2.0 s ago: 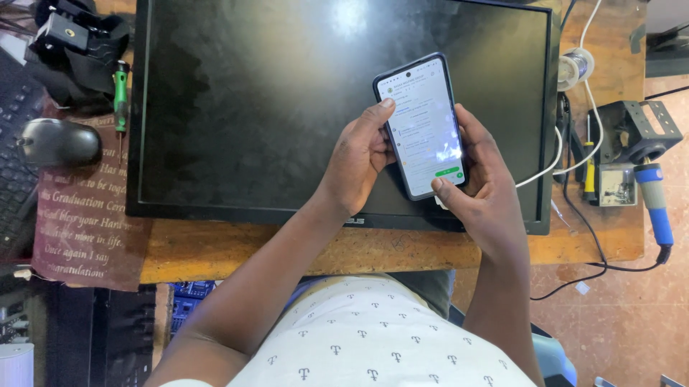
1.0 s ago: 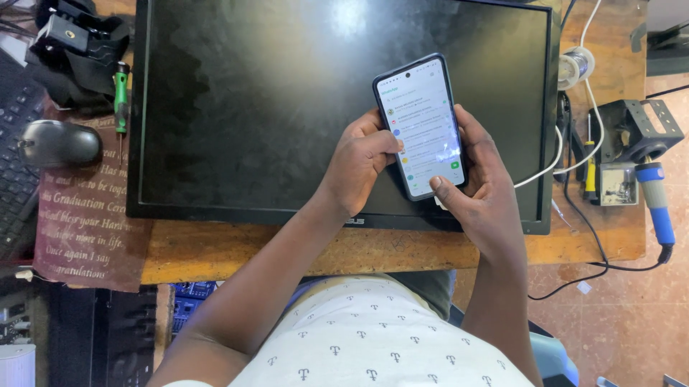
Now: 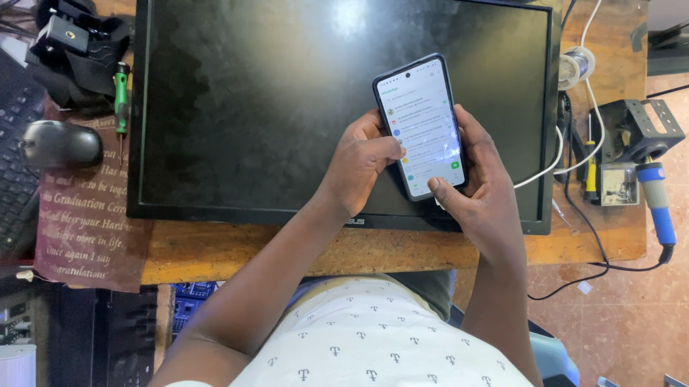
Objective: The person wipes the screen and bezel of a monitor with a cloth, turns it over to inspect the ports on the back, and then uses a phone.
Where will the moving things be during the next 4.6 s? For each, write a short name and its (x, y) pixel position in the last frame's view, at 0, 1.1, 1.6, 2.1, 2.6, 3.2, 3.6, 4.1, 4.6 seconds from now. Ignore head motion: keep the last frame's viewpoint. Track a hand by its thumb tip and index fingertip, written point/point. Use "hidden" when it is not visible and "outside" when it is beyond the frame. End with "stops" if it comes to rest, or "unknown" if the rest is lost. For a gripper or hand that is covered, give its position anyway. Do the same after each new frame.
black smartphone: (421, 127) (419, 125) (426, 124) (570, 41) (643, 11) (609, 17) stops
black ASUS monitor: (342, 110) (342, 110) (342, 110) (342, 110) (342, 110) (342, 110) (342, 110) (341, 107) (367, 102)
left hand: (408, 151)/(413, 115) (407, 156)/(411, 113) (407, 149)/(424, 116) (424, 179)/(459, 131) (409, 182)/(442, 166) (414, 186)/(447, 174) (332, 236)/(362, 196) (231, 224)/(247, 159) (135, 184)/(119, 153)
right hand: (429, 178)/(458, 110) (422, 180)/(456, 108) (403, 177)/(468, 104) (533, 98)/(607, 27) (607, 16)/(612, 55) (590, 93)/(590, 75) (561, 191)/(573, 167) (545, 188)/(532, 183) (555, 179)/(547, 195)

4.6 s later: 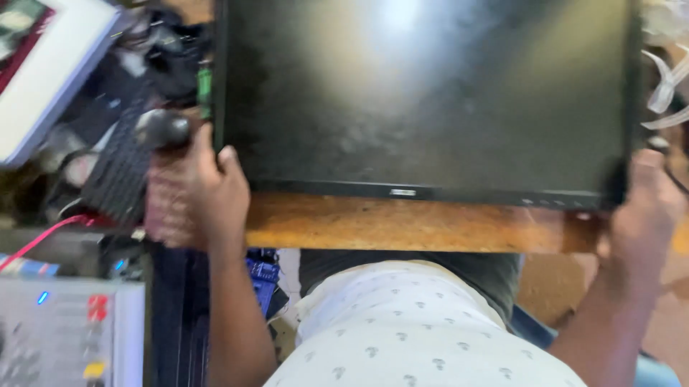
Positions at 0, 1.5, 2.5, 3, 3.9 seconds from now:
black ASUS monitor: (422, 86) (423, 84) (397, 103) (394, 107) (395, 71)
left hand: (220, 154)/(209, 130) outside/(231, 15) outside outside outside
right hand: (635, 156)/(624, 174) (611, 68)/(635, 72) outside outside outside

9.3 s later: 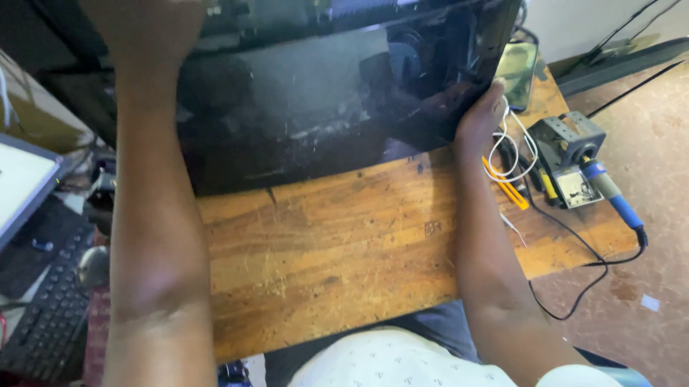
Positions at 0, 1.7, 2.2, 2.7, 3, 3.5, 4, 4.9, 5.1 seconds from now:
black ASUS monitor: (296, 65) (312, 65) (370, 70) (408, 171) (366, 249) (326, 255) (337, 246) (331, 249) (327, 235)
right hand: (502, 80)/(478, 89) (506, 84)/(486, 91) (562, 81)/(536, 82) (480, 190)/(486, 176) (523, 199)/(520, 196) (505, 220)/(503, 193) (495, 214)/(504, 194) (488, 216)/(489, 190) (403, 122)/(414, 101)

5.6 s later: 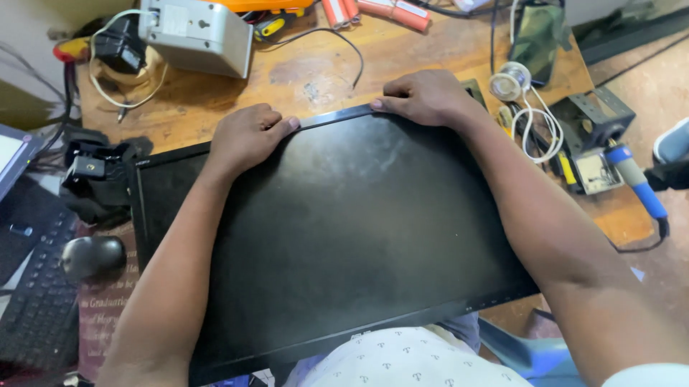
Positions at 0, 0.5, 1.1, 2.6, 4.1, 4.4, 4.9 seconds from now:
black ASUS monitor: (339, 224) (343, 224) (337, 232) (328, 192) (337, 179) (343, 175) (344, 175)
left hand: (295, 116)/(265, 141) (200, 163)/(200, 135) (150, 281)/(162, 295) unknown
right hand: (371, 101)/(405, 110) (442, 121)/(438, 89) (521, 205)/(513, 223) (482, 263)/(468, 270) (537, 187)/(534, 187) (476, 115)/(493, 92) (364, 53)/(400, 64)

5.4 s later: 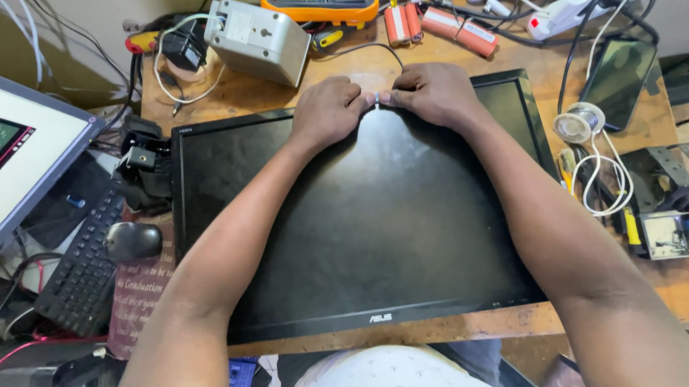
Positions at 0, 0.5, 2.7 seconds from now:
left hand: (373, 94)/(352, 110) (276, 112)/(266, 121) (153, 258)/(178, 254)
right hand: (378, 95)/(412, 102) (400, 71)/(406, 95) (558, 189)/(555, 185)

